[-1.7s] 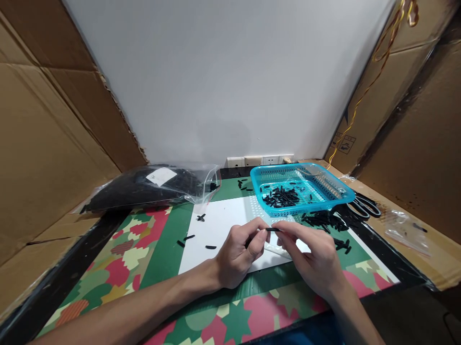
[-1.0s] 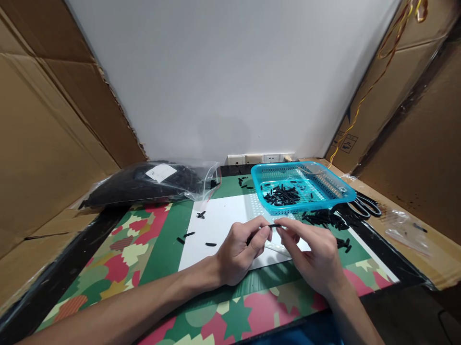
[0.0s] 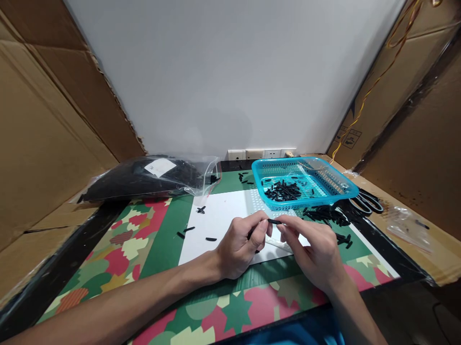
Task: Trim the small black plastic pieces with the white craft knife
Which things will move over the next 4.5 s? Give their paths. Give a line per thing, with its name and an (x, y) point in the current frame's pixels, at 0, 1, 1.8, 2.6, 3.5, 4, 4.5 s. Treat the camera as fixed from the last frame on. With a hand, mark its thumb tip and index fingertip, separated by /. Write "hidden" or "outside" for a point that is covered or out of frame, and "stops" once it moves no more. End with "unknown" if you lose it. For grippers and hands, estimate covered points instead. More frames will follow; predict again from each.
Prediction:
small black plastic piece: hidden hidden (252, 239) (276, 220) stops
left hand: (269, 222)/(269, 239) (265, 215)/(267, 234) (261, 208)/(264, 228) (275, 219)/(270, 230) (271, 217)/(269, 230) stops
right hand: (283, 227)/(275, 227) (318, 211)/(309, 211) (262, 241)/(255, 246) (284, 220)/(279, 226) (282, 223)/(278, 226) stops

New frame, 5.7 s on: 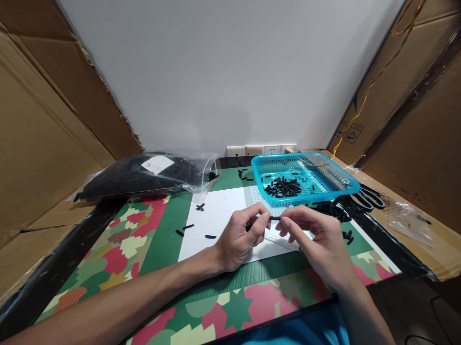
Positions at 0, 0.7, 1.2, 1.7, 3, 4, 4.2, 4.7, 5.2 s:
left hand: (272, 213)/(267, 229) (273, 215)/(264, 234) (273, 217)/(263, 238) (271, 215)/(267, 236) (274, 214)/(270, 219) (274, 220)/(272, 224) stops
right hand: (283, 218)/(278, 227) (283, 219)/(280, 230) (281, 218)/(283, 240) (309, 210)/(305, 215) (280, 221)/(276, 222) (280, 219)/(278, 218) (280, 219)/(278, 220) (278, 223)/(279, 225) (283, 242)/(287, 248)

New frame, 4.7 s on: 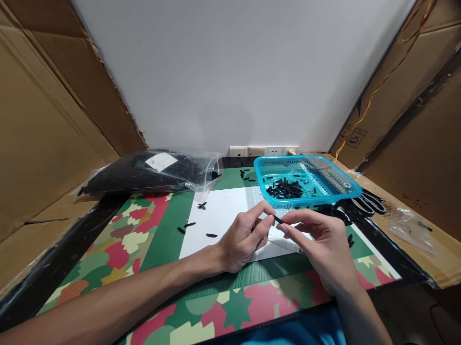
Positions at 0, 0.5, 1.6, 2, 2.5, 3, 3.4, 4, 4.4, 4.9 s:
white craft knife: (283, 243) (277, 244) (366, 266) (353, 205) (326, 197) (388, 254) (380, 274) (377, 274) (376, 271) (372, 271)
small black plastic piece: (277, 219) (278, 220) (283, 230) (278, 223) (277, 226) (279, 229) stops
left hand: (273, 218)/(273, 225) (274, 217)/(272, 226) (285, 222)/(276, 236) (276, 216)/(273, 228) (273, 218)/(271, 229) (274, 223)/(274, 234) (281, 224)/(273, 237) stops
right hand: (281, 223)/(281, 226) (284, 243)/(287, 249) (318, 246)/(314, 238) (328, 220)/(320, 242) (323, 211)/(308, 192) (354, 235)/(341, 220) (312, 260)/(319, 253) (312, 256)/(316, 257) (311, 251)/(316, 256) (308, 254)/(313, 256)

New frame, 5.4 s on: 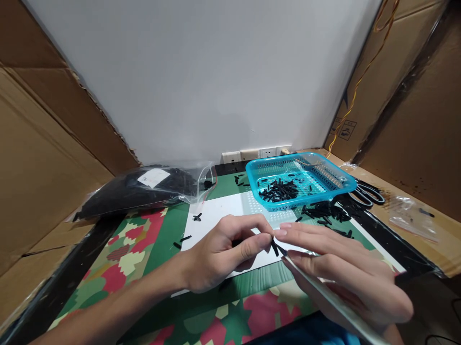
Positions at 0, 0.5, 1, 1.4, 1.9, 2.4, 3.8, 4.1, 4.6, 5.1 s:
white craft knife: (328, 295) (316, 295) (314, 293) (338, 286) (339, 276) (360, 280) (327, 289) (324, 293) (350, 284) (363, 299)
small black plastic piece: (274, 247) (280, 244) (284, 242) (289, 259) (294, 254) (289, 251) (280, 235) (279, 235) (285, 242) (281, 253)
left hand: (272, 237)/(267, 253) (278, 232)/(272, 252) (280, 229)/(273, 251) (289, 246)/(274, 263) (289, 246)/(282, 263) (285, 242)/(278, 261) (281, 234)/(273, 248) (278, 229)/(273, 250) (279, 238)/(278, 259) (277, 241)/(283, 261)
right hand: (296, 257)/(290, 271) (292, 267)/(282, 266) (291, 264)/(282, 261) (305, 243)/(299, 252) (304, 227)/(295, 232) (302, 242)/(301, 246) (298, 246)/(293, 266) (293, 249)/(289, 269) (303, 243)/(297, 246) (304, 265)/(300, 271)

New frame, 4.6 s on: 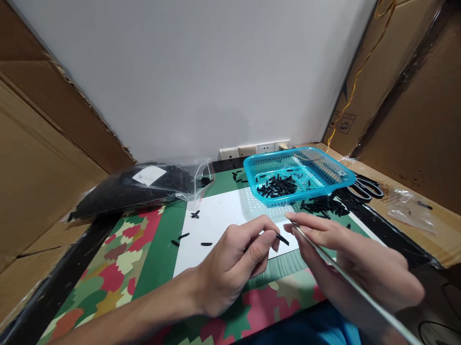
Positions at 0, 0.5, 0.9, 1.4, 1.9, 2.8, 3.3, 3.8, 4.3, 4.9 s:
white craft knife: (347, 279) (361, 294) (350, 287) (306, 257) (279, 262) (284, 267) stops
small black plastic piece: (282, 239) (277, 250) (276, 243) (254, 224) (261, 227) (267, 229) (272, 231) (271, 234) hidden hidden
left hand: (276, 234)/(275, 256) (273, 238)/(280, 258) (267, 233)/(273, 250) (244, 227)/(256, 228) (255, 228)/(265, 232) (260, 231)/(273, 231) (266, 239)/(278, 231) (266, 239)/(276, 236) (248, 214)/(266, 225) (253, 213)/(265, 229)
right hand: (300, 238)/(294, 243) (302, 261)/(297, 268) (300, 253)/(295, 255) (302, 227)/(296, 236) (292, 225)/(288, 233) (278, 233)/(272, 235) (284, 234)/(278, 235) (283, 236)/(275, 237) (305, 194)/(304, 188) (258, 243)/(250, 252)

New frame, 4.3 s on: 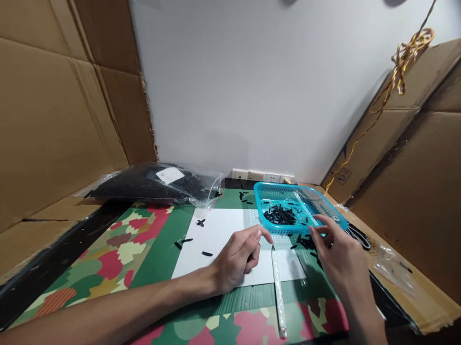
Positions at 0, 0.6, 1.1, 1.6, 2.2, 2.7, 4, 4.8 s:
small black plastic piece: hidden (253, 260) (273, 243) (275, 247) (277, 250) (276, 249) (274, 243) hidden
left hand: (261, 230)/(271, 245) (265, 230)/(269, 249) (270, 239)/(265, 253) (270, 251)/(270, 262) (272, 253)/(271, 256) (268, 247)/(270, 254) (266, 238)/(268, 252) (263, 223)/(266, 239)
right hand: (309, 226)/(308, 221) (263, 260)/(254, 266) (286, 253)/(276, 255) (288, 255)/(282, 252) (285, 255)/(281, 252) (284, 252)/(278, 259) (282, 252)/(276, 253) (257, 259)/(250, 252)

